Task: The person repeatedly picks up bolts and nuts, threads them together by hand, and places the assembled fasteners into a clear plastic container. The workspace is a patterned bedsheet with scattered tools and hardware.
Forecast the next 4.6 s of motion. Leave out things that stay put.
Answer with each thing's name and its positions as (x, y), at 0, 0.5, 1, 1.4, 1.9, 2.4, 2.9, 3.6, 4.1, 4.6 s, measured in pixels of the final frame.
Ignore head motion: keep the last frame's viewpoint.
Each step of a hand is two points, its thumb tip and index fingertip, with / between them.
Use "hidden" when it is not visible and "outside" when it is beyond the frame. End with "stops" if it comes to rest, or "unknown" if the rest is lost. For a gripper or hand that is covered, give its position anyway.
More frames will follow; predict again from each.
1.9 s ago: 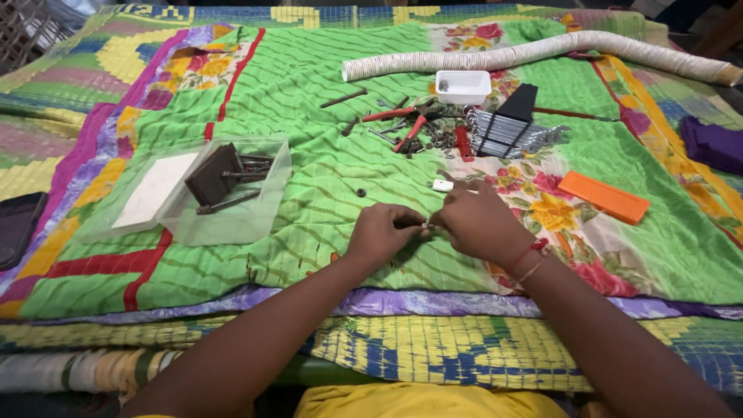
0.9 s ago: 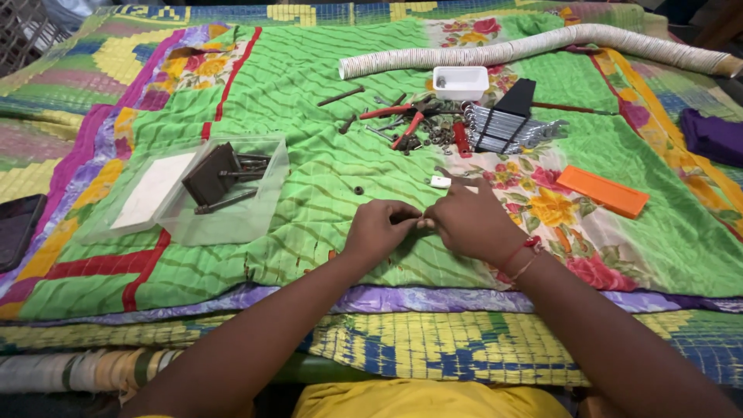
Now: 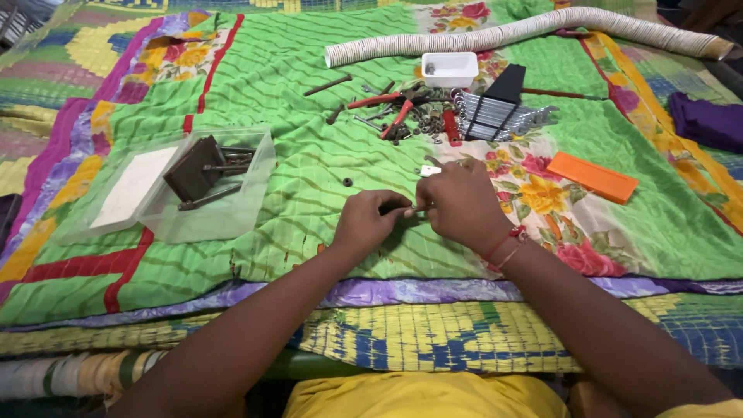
right hand: (430, 211)/(424, 207) (424, 210)/(427, 208) (428, 208)/(426, 205) (421, 220)/(419, 202) (427, 220)/(426, 212) (420, 215)/(421, 211) (421, 213)/(421, 211) (416, 222)/(417, 210) (419, 217)/(426, 211) (423, 221)/(423, 214)

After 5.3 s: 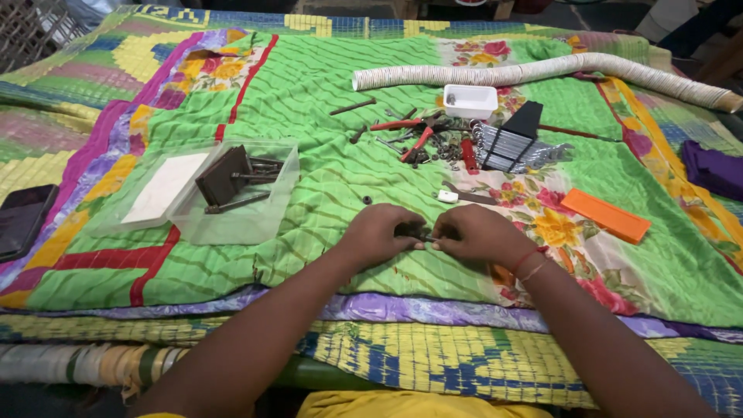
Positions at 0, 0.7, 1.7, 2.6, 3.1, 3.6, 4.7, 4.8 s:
long dark bolt with nut: (426, 236) (430, 222) (385, 219) (432, 181) (422, 184) (404, 197) (405, 194) (407, 201)
left hand: (423, 247)/(424, 223) (439, 249)/(419, 192) (310, 172)/(394, 164) (339, 177)/(429, 181) (336, 171)/(418, 170) (333, 170)/(413, 171) (391, 180)/(410, 173) (394, 181)/(414, 178)
right hand: (437, 245)/(438, 235) (449, 229)/(447, 217) (421, 241)/(409, 228) (443, 201)/(445, 199) (435, 204)/(441, 204) (428, 223)/(434, 217) (415, 221)/(412, 231) (414, 227)/(409, 237)

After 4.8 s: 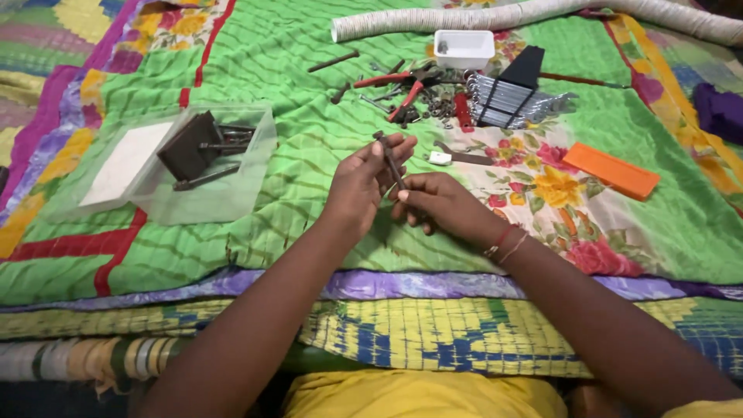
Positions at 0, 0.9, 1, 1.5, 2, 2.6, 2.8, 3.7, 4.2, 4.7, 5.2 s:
long dark bolt with nut: (392, 165) (397, 180) (397, 184) (397, 183) (404, 184) (407, 177) (405, 175) (400, 161) (399, 159) (399, 156) (405, 191)
left hand: (377, 144)/(399, 139) (388, 146)/(404, 137) (390, 148)/(404, 136) (392, 150)/(401, 134) (395, 154)/(402, 135) (395, 151)/(403, 136) (390, 148)/(399, 133) (379, 145)/(397, 140) (381, 141)/(394, 142) (377, 137)/(390, 139) (392, 148)/(402, 147)
right hand: (400, 193)/(395, 204) (398, 199)/(386, 206) (397, 207)/(392, 211) (395, 212)/(399, 210) (399, 213)/(412, 203) (397, 210)/(413, 203) (400, 199)/(407, 200) (406, 179)/(402, 186) (409, 171)/(400, 182) (404, 167)/(401, 159) (399, 191)/(395, 193)

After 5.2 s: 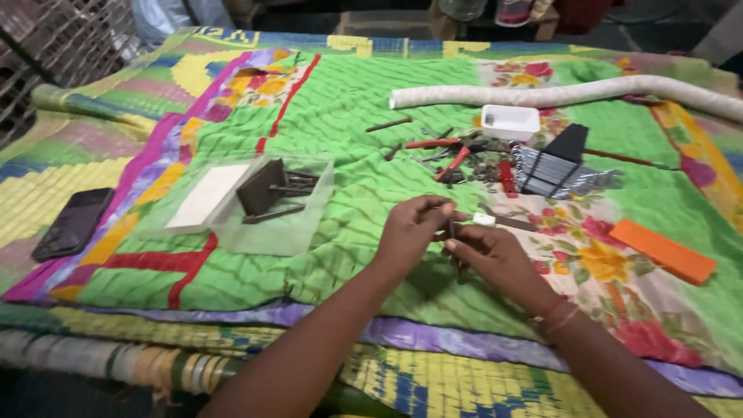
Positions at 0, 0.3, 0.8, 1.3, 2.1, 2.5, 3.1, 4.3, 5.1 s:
long dark bolt with nut: (454, 246) (443, 244) (290, 188) (273, 231) (266, 219) stops
small silver nut: hidden hidden hidden hidden hidden hidden hidden (462, 171) (430, 160)
left hand: (446, 206)/(454, 206) (447, 207)/(445, 205) (205, 142)/(208, 146) (232, 177)/(223, 178) (235, 185)/(225, 186) (235, 181)/(223, 187) (394, 177)/(383, 176) (420, 155)/(422, 152) (418, 161)/(426, 160)
right hand: (450, 246)/(445, 247) (442, 252)/(436, 243) (292, 197)/(289, 179) (280, 232)/(274, 224) (331, 139)/(334, 138) (408, 87)/(412, 86) (494, 167)/(501, 164) (463, 170)/(468, 167) (435, 163)/(438, 156)

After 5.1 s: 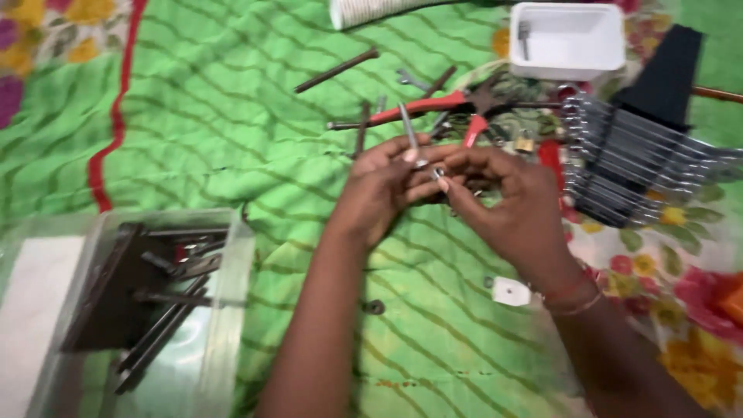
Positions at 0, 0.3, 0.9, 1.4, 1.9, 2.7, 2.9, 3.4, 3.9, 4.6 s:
silver bolt: (410, 135) (403, 137) (446, 155) (435, 163) (435, 168) (446, 192) (443, 194) (439, 197) (436, 190) (429, 189)
small silver nut: (439, 173) (425, 170) (483, 132) (471, 151) (472, 159) (466, 194) (462, 195) (456, 198) (452, 189) (451, 186)
left hand: (412, 150)/(426, 137) (406, 151)/(423, 143) (425, 162)/(442, 168) (435, 158)/(437, 178) (440, 169)/(442, 172) (449, 191)/(438, 204) (448, 190)/(438, 205) (444, 192)/(433, 206) (445, 185)/(432, 202) (454, 199)/(447, 171)
right hand: (450, 180)/(454, 162) (435, 177)/(426, 165) (490, 141)/(479, 122) (474, 155)/(464, 136) (476, 159)/(476, 173) (519, 132)/(529, 135) (489, 178)/(499, 165) (483, 183)/(507, 195) (464, 193)/(470, 204) (458, 177)/(458, 202)

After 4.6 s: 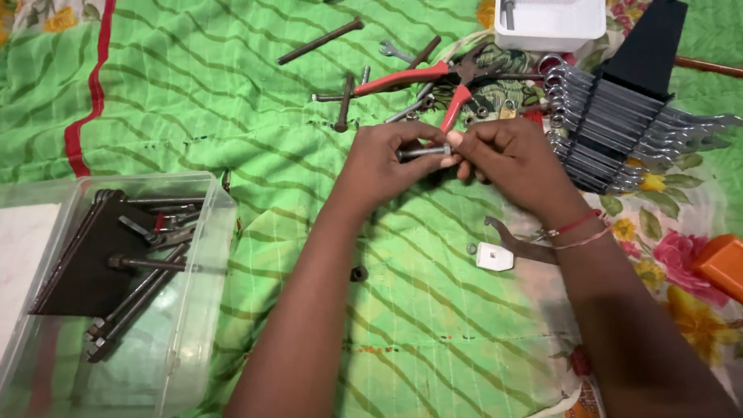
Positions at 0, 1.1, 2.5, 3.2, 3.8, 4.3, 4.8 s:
silver bolt: (424, 152) (434, 140) (441, 143) (437, 149) (452, 150) (458, 156) (454, 156)
small silver nut: (446, 150) (450, 133) (439, 146) (439, 147) hidden hidden hidden
left hand: (448, 163)/(442, 134) (442, 145)/(441, 130) (436, 154)/(434, 139) (433, 158)/(436, 142) (438, 165)/(440, 144) (442, 172)/(441, 154) (442, 172)/(439, 154)
right hand: (453, 139)/(453, 166) (460, 124)/(466, 123) (466, 147)/(465, 114) (443, 144)/(453, 133) (456, 158)/(460, 132) (465, 168)/(466, 133) (470, 145)/(474, 125)

